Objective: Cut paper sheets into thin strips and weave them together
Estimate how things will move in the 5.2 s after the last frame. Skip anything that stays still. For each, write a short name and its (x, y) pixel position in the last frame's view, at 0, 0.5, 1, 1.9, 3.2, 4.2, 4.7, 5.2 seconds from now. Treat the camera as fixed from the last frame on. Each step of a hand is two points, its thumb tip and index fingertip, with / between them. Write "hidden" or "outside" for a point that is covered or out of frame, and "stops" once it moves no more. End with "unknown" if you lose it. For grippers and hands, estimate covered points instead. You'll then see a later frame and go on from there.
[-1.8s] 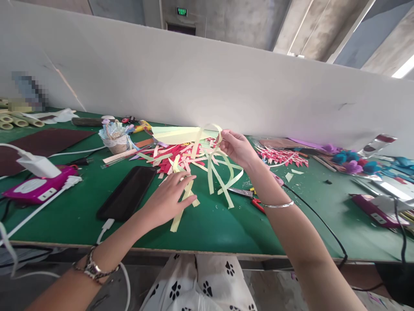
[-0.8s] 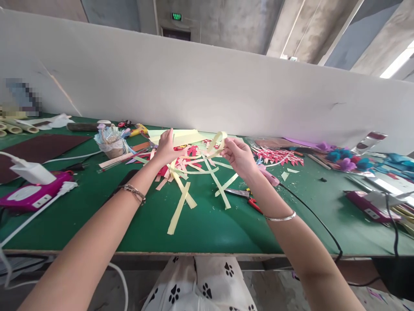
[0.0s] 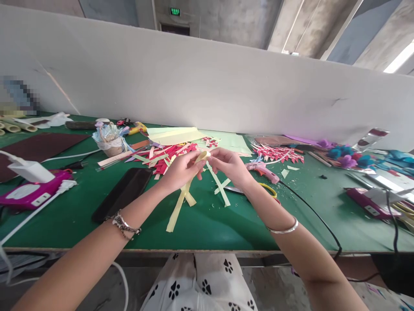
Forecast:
pale yellow paper strip: (203, 156) (206, 161) (208, 171) (204, 182) (199, 181) (203, 173) (203, 173) (198, 181)
left hand: (209, 162)/(209, 163) (212, 166)/(205, 177) (201, 174)/(197, 183) (200, 185)/(197, 190) (194, 183)/(191, 185) (184, 178)/(183, 180) (181, 179)/(181, 182) (182, 183)/(182, 177)
right hand: (208, 157)/(209, 158) (209, 162)/(204, 163) (211, 171)/(210, 168) (207, 185)/(211, 192) (207, 186)/(213, 192) (225, 176)/(227, 180) (229, 166)/(227, 174) (216, 174)/(220, 186)

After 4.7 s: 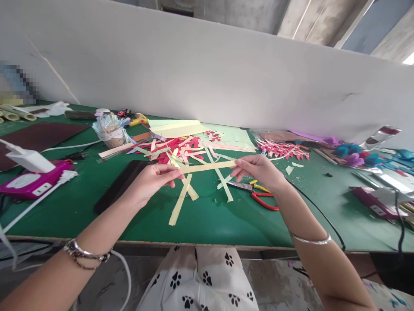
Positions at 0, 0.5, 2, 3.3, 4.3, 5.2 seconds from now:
pale yellow paper strip: (207, 167) (201, 176) (182, 199) stops
light green paper strip: hidden hidden hidden (211, 172) (213, 196) (213, 198)
left hand: (184, 172)/(183, 176) (185, 177)/(184, 170) (178, 212)/(183, 201) (218, 183)/(216, 181) (114, 194)/(109, 178) (117, 198)/(108, 180)
right hand: (234, 161)/(231, 169) (221, 168)/(224, 181) (182, 163)/(182, 161) (219, 156)/(220, 173) (229, 178)/(228, 180) (227, 181)/(226, 184)

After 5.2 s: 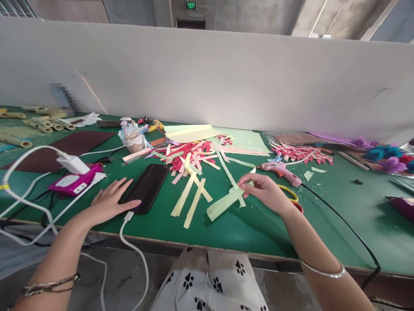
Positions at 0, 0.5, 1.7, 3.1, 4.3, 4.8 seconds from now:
light green paper strip: (226, 202) (226, 202) (216, 207) (223, 199) (215, 200) (215, 198)
left hand: (138, 197)/(131, 181) (137, 199)/(132, 181) (213, 212)/(215, 214) (220, 198)/(210, 213) (211, 199)/(213, 204) (214, 197)/(213, 201)
right hand: (240, 186)/(239, 188) (240, 185)/(239, 188) (229, 197)/(226, 201) (225, 201)/(221, 201) (222, 199)/(220, 206) (220, 198)/(218, 205)

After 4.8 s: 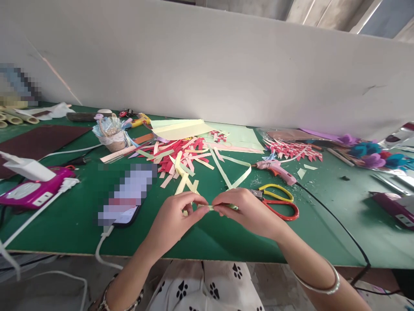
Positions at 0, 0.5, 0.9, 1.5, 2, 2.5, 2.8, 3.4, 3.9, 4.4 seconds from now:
light green paper strip: (211, 207) (211, 208) (210, 208) (208, 205) (208, 202) (210, 203) (212, 201) (214, 199) (214, 195) (214, 195)
left hand: (209, 207)/(209, 210) (208, 207)/(204, 212) (206, 208)/(206, 216) (205, 203)/(205, 210) (200, 201)/(200, 203) (197, 197)/(199, 206) (193, 195)/(194, 205) (189, 192)/(190, 202) (185, 194)/(185, 202) (183, 196)/(185, 201)
right hand: (216, 208)/(214, 216) (216, 211)/(217, 218) (216, 211)/(213, 215) (214, 210)/(216, 218) (220, 208)/(223, 221) (223, 212)/(224, 219) (230, 213)/(229, 218) (237, 207)/(235, 213) (243, 196)/(241, 198) (249, 193)/(245, 197)

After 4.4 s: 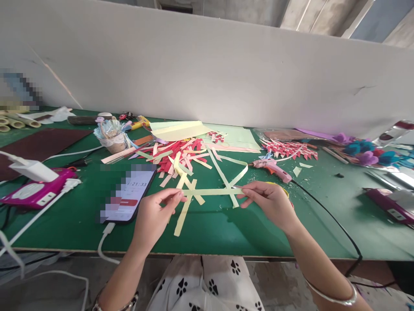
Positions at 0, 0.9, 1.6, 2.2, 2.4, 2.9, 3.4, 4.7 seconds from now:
light green paper strip: (211, 192) (207, 195) (213, 206) (193, 206) (189, 201) (188, 186) stops
light green paper strip: (224, 179) (224, 179) (224, 179) (224, 179) (224, 179) (224, 179) (235, 180) (223, 188)
left hand: (181, 193)/(183, 198) (184, 196)/(182, 186) (212, 213)/(209, 235) (179, 238)/(165, 259) (170, 241)/(157, 264) (199, 220)/(207, 215) (200, 207)/(208, 192) (223, 189)/(226, 196)
right hand: (243, 190)/(240, 193) (249, 193)/(241, 196) (220, 203)/(228, 221) (214, 174)/(222, 188) (199, 171)/(204, 180) (214, 171)/(213, 163) (216, 163)/(212, 162) (220, 168)/(220, 174)

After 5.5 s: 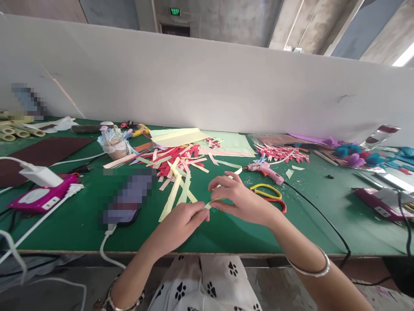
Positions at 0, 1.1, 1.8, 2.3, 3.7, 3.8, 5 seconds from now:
left hand: (208, 209)/(205, 225) (202, 203)/(202, 206) (202, 204)/(201, 216) (201, 204)/(202, 220) (175, 203)/(176, 215) (175, 204)/(176, 217) (193, 203)/(196, 217)
right hand: (213, 204)/(215, 208) (224, 196)/(223, 199) (214, 205)/(216, 214) (213, 206)/(214, 215) (234, 203)/(235, 218) (235, 205)/(236, 220) (212, 214)/(216, 225)

